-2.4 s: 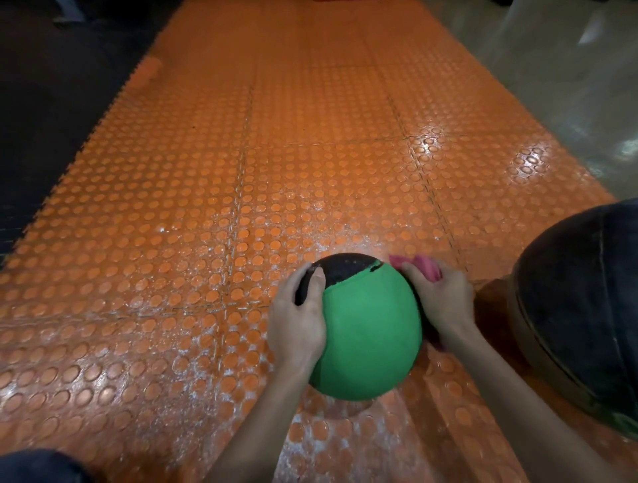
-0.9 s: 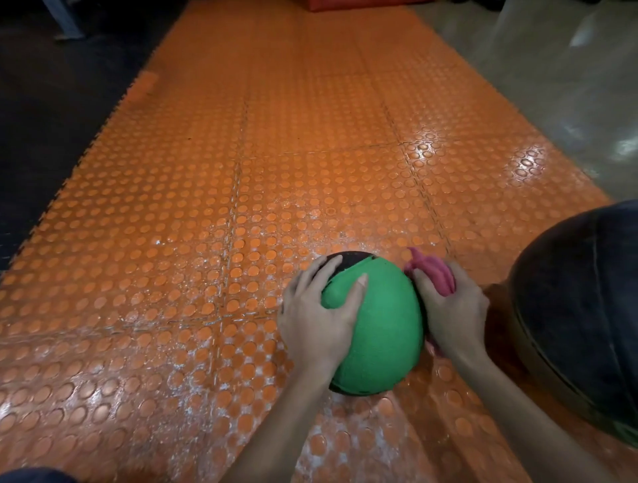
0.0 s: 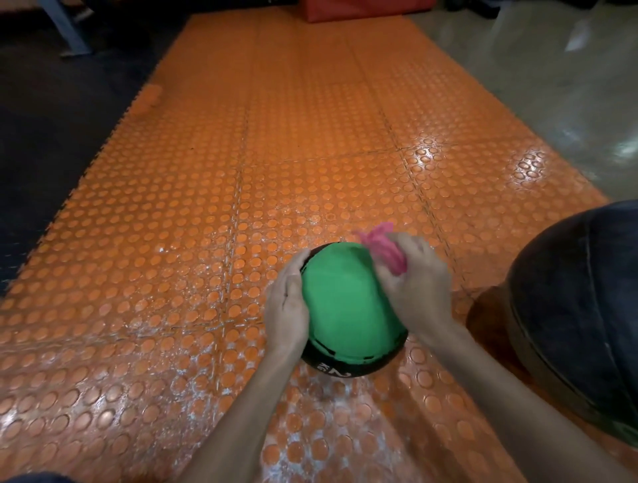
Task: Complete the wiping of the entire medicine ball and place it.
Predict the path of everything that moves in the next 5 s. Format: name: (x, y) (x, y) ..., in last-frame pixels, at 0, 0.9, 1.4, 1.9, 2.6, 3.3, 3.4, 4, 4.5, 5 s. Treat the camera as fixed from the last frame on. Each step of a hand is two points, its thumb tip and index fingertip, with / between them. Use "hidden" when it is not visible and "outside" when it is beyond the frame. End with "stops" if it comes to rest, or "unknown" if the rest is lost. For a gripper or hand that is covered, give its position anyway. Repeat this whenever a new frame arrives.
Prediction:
green and black medicine ball: (352, 310) (370, 322) (357, 326) (344, 330) (353, 319) (369, 311) (368, 312) (367, 310) (367, 315) (367, 307)
pink cloth: (387, 250) (383, 275) (407, 289) (429, 302) (383, 281) (387, 327) (376, 299) (372, 295) (381, 318) (393, 324)
left hand: (294, 265)/(307, 245) (336, 286)/(336, 257) unknown
right hand: (368, 249)/(373, 236) (368, 270)/(382, 270) unknown

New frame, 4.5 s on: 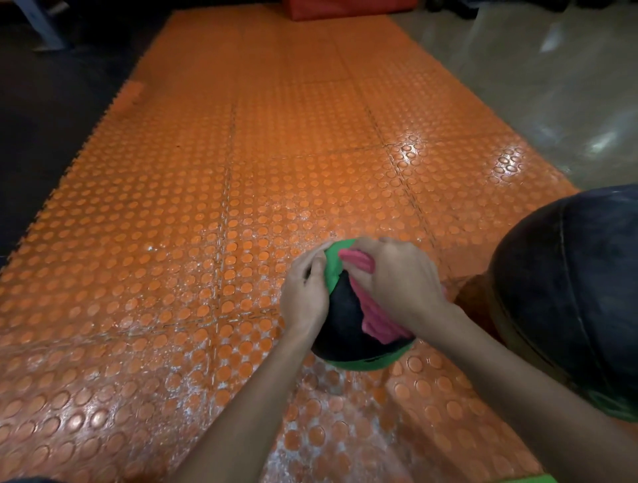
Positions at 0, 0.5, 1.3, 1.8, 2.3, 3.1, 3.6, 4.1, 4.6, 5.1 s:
green and black medicine ball: (360, 304) (359, 296) (331, 307) (331, 308) (327, 308) (318, 312) (321, 314) (331, 295) (337, 272) (320, 321)
pink cloth: (374, 304) (385, 310) (357, 303) (355, 308) (329, 324) (350, 256) (346, 286) (366, 337) (423, 321) (423, 349)
left hand: (319, 249)/(334, 240) (317, 243)/(329, 233) (311, 238)/(321, 233) (317, 235)/(328, 234) (295, 240)/(312, 237) (270, 256)/(275, 247) (277, 258)/(285, 246) (291, 234)/(310, 246) (321, 214)/(313, 213) (337, 235)/(320, 257)
right hand: (339, 249)/(345, 247) (373, 277)/(373, 269) (348, 263)/(352, 262) (336, 304)/(345, 295) (313, 310)/(318, 303) (333, 242)/(331, 237) (322, 236)/(326, 238) (348, 300)/(346, 294) (407, 267)/(396, 287) unknown

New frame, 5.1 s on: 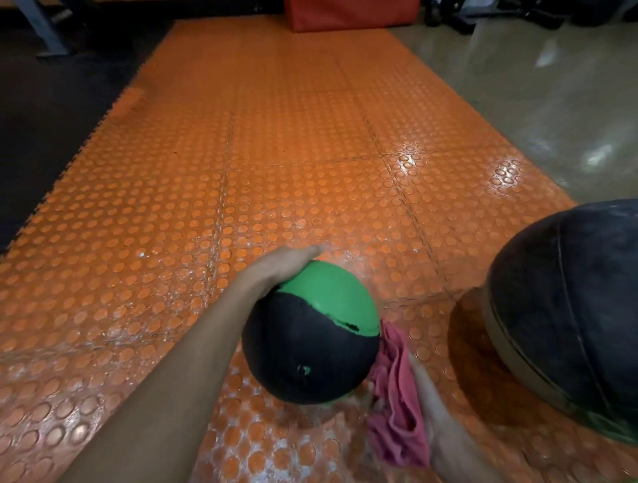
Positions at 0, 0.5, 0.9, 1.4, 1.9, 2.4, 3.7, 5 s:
green and black medicine ball: (312, 333) (325, 331) (324, 350) (337, 339) (337, 344) (354, 337) (359, 343) (364, 371)
pink cloth: (417, 365) (416, 409) (420, 409) (356, 262) (347, 287) (347, 331) (374, 285) (384, 296)
left hand: (331, 245)/(314, 267) (278, 266)/(289, 250) (260, 278)/(275, 279) (280, 281)/(292, 267) (301, 264)/(322, 266) (322, 266)/(335, 255) (332, 271)/(346, 261) (312, 314)/(326, 285)

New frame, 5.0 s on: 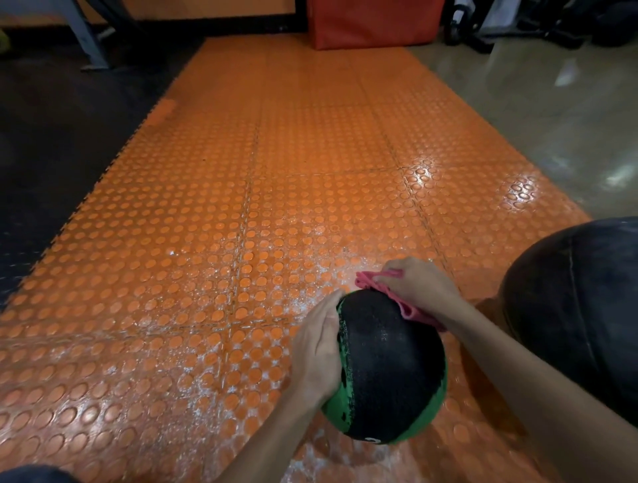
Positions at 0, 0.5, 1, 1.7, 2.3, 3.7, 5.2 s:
green and black medicine ball: (381, 367) (373, 355) (366, 339) (359, 348) (360, 348) (358, 350) (354, 335)
pink cloth: (401, 300) (408, 294) (411, 297) (398, 303) (393, 296) (388, 295) (382, 281)
left hand: (334, 311)/(347, 286) (313, 293)/(334, 281) (303, 284)/(317, 279) (326, 285)/(319, 272) (325, 282)/(323, 268) (352, 292)/(336, 273) (327, 271)/(327, 260)
right hand: (371, 270)/(376, 277) (385, 268)/(387, 275) (393, 264)/(393, 274) (385, 272)/(383, 281) (378, 262)/(381, 270) (373, 293)/(381, 283) (364, 247)/(371, 248)

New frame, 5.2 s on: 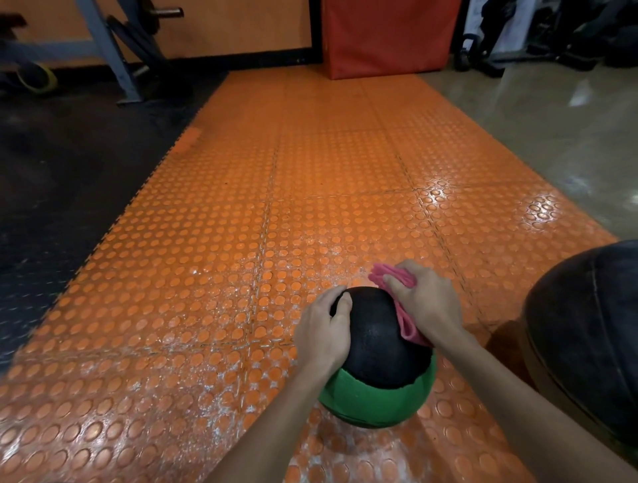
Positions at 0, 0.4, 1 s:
green and black medicine ball: (374, 357) (374, 361) (363, 346)
pink cloth: (401, 302) (402, 308) (437, 346)
left hand: (346, 291)/(346, 280) (351, 294)/(352, 282) (322, 282)/(337, 292)
right hand: (382, 268)/(388, 269) (384, 291)/(389, 284) (431, 308)/(432, 305)

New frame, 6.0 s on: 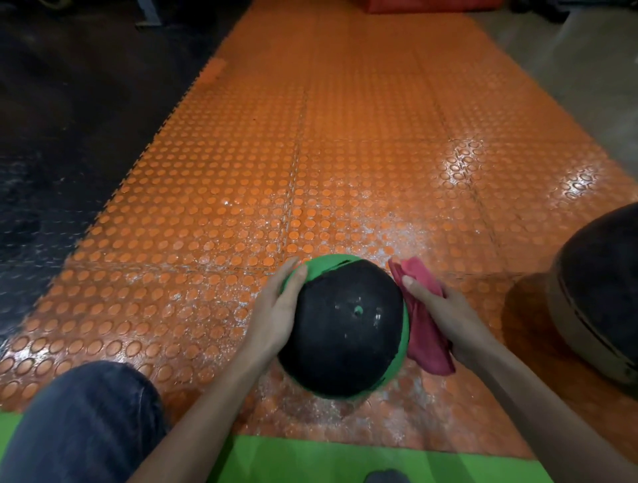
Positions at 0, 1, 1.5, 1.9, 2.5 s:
green and black medicine ball: (343, 327) (357, 308) (355, 311) (360, 311) (357, 304)
pink cloth: (425, 317) (372, 270) (352, 267) (430, 289) (431, 297)
left hand: (309, 267)/(308, 254) (344, 237)/(343, 234) (334, 247)/(340, 237) (340, 242)/(344, 236) (336, 233)/(341, 231)
right hand: (399, 277)/(400, 281) (353, 278)/(358, 269) (334, 275)/(337, 276) (394, 247)/(389, 252) (413, 252)/(407, 247)

